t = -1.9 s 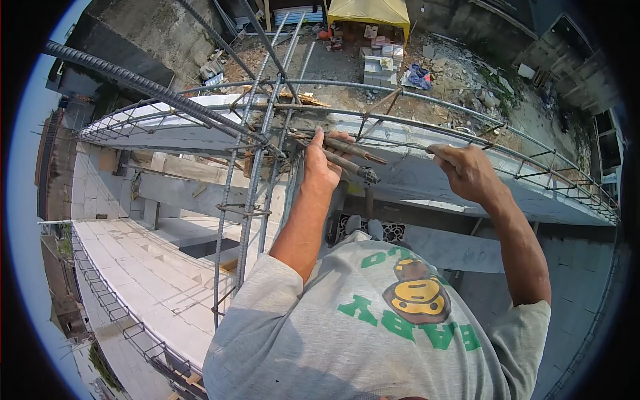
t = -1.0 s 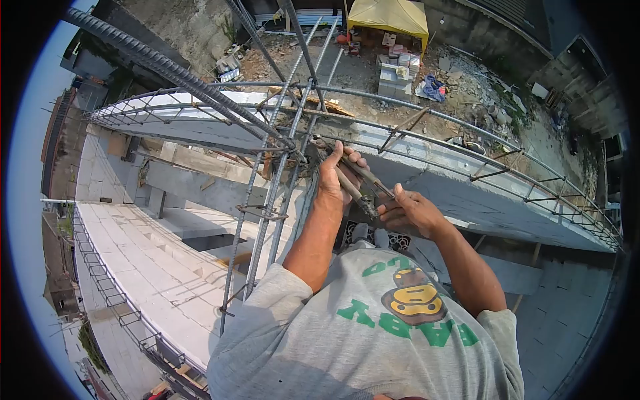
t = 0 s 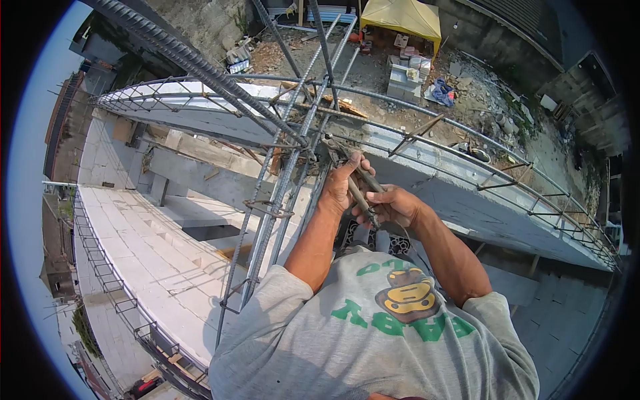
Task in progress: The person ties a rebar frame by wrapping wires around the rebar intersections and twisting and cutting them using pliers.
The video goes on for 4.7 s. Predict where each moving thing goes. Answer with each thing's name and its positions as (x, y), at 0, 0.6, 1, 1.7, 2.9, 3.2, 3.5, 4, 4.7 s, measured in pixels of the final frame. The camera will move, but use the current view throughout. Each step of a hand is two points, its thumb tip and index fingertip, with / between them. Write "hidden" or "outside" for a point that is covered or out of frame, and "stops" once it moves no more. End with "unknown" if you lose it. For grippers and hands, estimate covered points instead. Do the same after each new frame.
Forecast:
long-handled metal pliers: (357, 180) (356, 171) (358, 168) (350, 181) (354, 178) (355, 172) (358, 168) (352, 173) (379, 172)
left hand: (353, 155)/(361, 159) (341, 152)/(362, 154) (344, 140)/(360, 152) (332, 153)/(345, 162) (349, 152)/(356, 162) (337, 149)/(355, 157) (339, 136)/(354, 145) (325, 143)/(353, 146) (385, 164)/(374, 160)
right hand: (369, 194)/(358, 196) (362, 200)/(367, 199) (369, 204)/(385, 178) (352, 200)/(357, 217) (361, 199)/(358, 211) (359, 200)/(362, 206) (372, 197)/(385, 173) (364, 201)/(377, 180) (387, 201)/(383, 200)

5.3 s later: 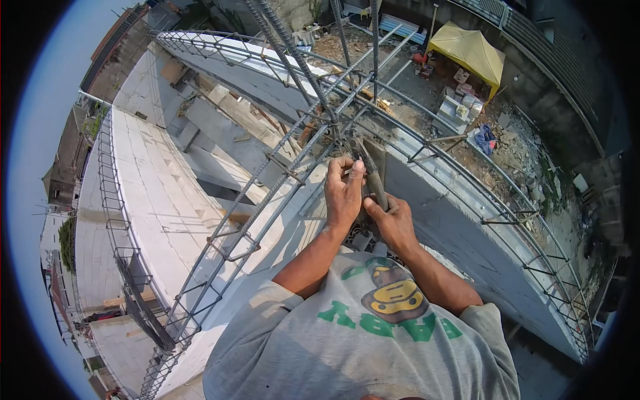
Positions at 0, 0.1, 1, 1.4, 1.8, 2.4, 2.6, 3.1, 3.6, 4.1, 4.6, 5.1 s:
long-handled metal pliers: (371, 175) (374, 176) (440, 159) (433, 161) (503, 166) (520, 186) (508, 193) (484, 198) (476, 199) stops
thin tie wire: (348, 170) (351, 172) (418, 192) (408, 182) (380, 172) (381, 167) (382, 172) (371, 167) (347, 151) (318, 127) (383, 128) (349, 132)
left hand: (360, 162)/(356, 165) (364, 166)/(361, 170) (424, 208)/(421, 199) (412, 193)/(410, 188) (385, 181)/(381, 179) (388, 170)/(386, 167) (391, 179)/(388, 176) (377, 172)/(371, 166) (342, 137)/(344, 139) (303, 110)/(312, 113) (299, 114)/(317, 104) (301, 103)/(320, 115)
right hand: (368, 202)/(371, 205) (371, 204)/(372, 206) (427, 184)/(432, 174) (423, 182)/(427, 166) (503, 169)/(495, 147) (522, 175)/(515, 184) (518, 175)/(505, 188) (484, 187)/(494, 192) (440, 175)/(468, 144) (324, 145)/(326, 131) (382, 139)/(380, 131) (354, 156)/(355, 148)

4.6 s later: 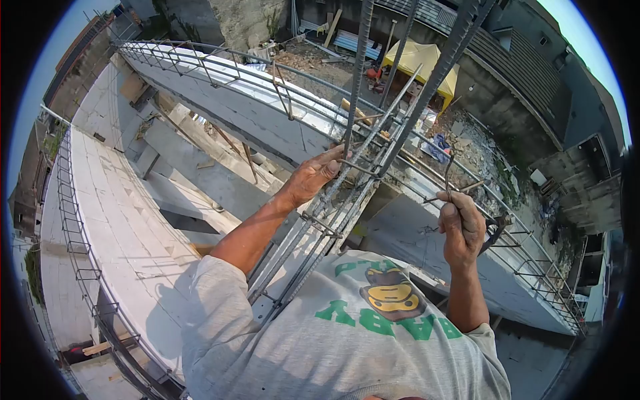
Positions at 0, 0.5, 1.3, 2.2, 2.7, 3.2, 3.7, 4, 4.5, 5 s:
thin tie wire: (440, 190) (404, 191) (381, 179) (361, 163) (375, 191) (395, 199) (368, 169) (353, 153) (329, 129) (327, 123)
left hand: (339, 165)/(346, 148) (342, 153)/(351, 162) (342, 150)/(357, 158) (342, 152)/(356, 146) (344, 151)/(354, 147) (346, 153)/(353, 146) (340, 146)/(350, 142) (336, 145)/(351, 150) (342, 152)/(344, 147) (334, 155)/(334, 144)
right hand: (449, 206)/(443, 195) (419, 220)/(417, 211) (383, 198)/(391, 195) (364, 191)/(371, 186) (372, 212)/(380, 209) (412, 225)/(410, 215) (288, 130)/(292, 130) (297, 89)/(301, 88) (303, 94)/(306, 93) (310, 96)/(308, 92)

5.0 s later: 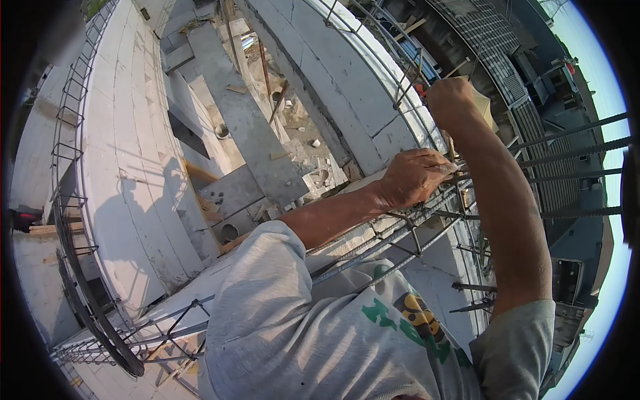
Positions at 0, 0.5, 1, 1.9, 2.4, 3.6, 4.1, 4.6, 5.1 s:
long-handled metal pliers: (476, 297) (476, 297) (476, 297) (482, 294) (543, 316) (477, 241) (560, 134) (466, 117) (473, 133)
left hand: (442, 178)/(452, 171) (432, 180)/(448, 159) (455, 190)/(448, 178) (446, 178)/(433, 173) (444, 188)/(430, 182) (459, 217)/(493, 183) (481, 175)/(485, 146) (432, 196)/(427, 178) (428, 200)/(423, 189)
right hand: (439, 108)/(437, 102) (390, 123)/(391, 125) (402, 188)/(409, 174) (473, 295)/(466, 296) (540, 314)/(537, 306) (492, 254)/(456, 241) (535, 111)/(540, 84) (470, 64)/(463, 59) (459, 104)/(449, 99)

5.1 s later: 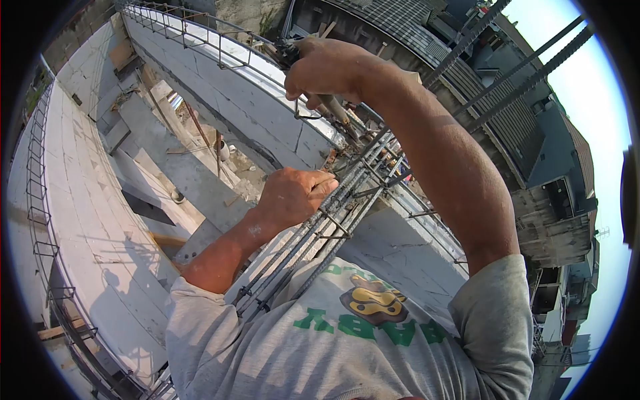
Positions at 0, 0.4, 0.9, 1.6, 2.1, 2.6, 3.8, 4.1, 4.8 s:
long-handled metal pliers: (332, 108) (310, 113) (306, 117) (310, 111) (311, 110) (306, 103) (309, 118) (306, 112) (302, 126)
thin tie wire: hidden (260, 132) (259, 131) (258, 110) (248, 118) (234, 129) hidden hidden hidden
left hand: (334, 186)/(330, 178) (331, 185)/(325, 178) (327, 181)/(321, 178) (338, 180)/(336, 169) (369, 167)/(365, 133) (346, 124)/(352, 124) (338, 128)/(343, 126) (344, 133)/(348, 132) (305, 128)/(321, 114)
right hand: (303, 91)/(303, 91) (266, 111)/(271, 108) (263, 114)/(268, 113) (265, 85)/(264, 97) (267, 79)/(262, 102) (259, 81)/(298, 67) (279, 114)/(278, 114) (276, 90)/(292, 73) (298, 115)/(295, 116)

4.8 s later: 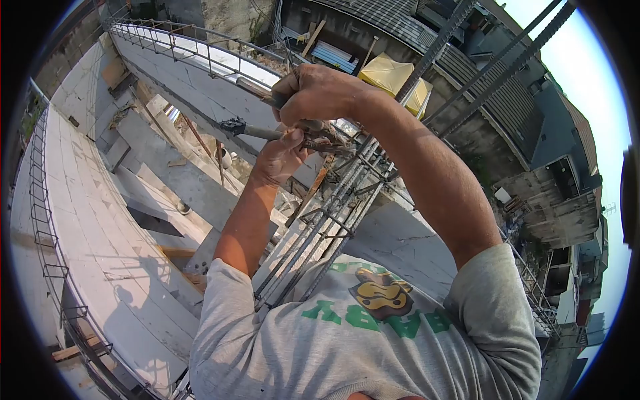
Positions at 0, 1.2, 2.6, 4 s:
long-handled metal pliers: (295, 128) (295, 122) (315, 116) (290, 127)
left hand: (299, 129)/(313, 114) (327, 130)/(330, 103) (314, 99)/(324, 93) (321, 132)/(321, 114)
right hand: (289, 118)/(287, 118) (232, 93)/(253, 101) (247, 77)/(284, 73) (252, 125)/(234, 134)

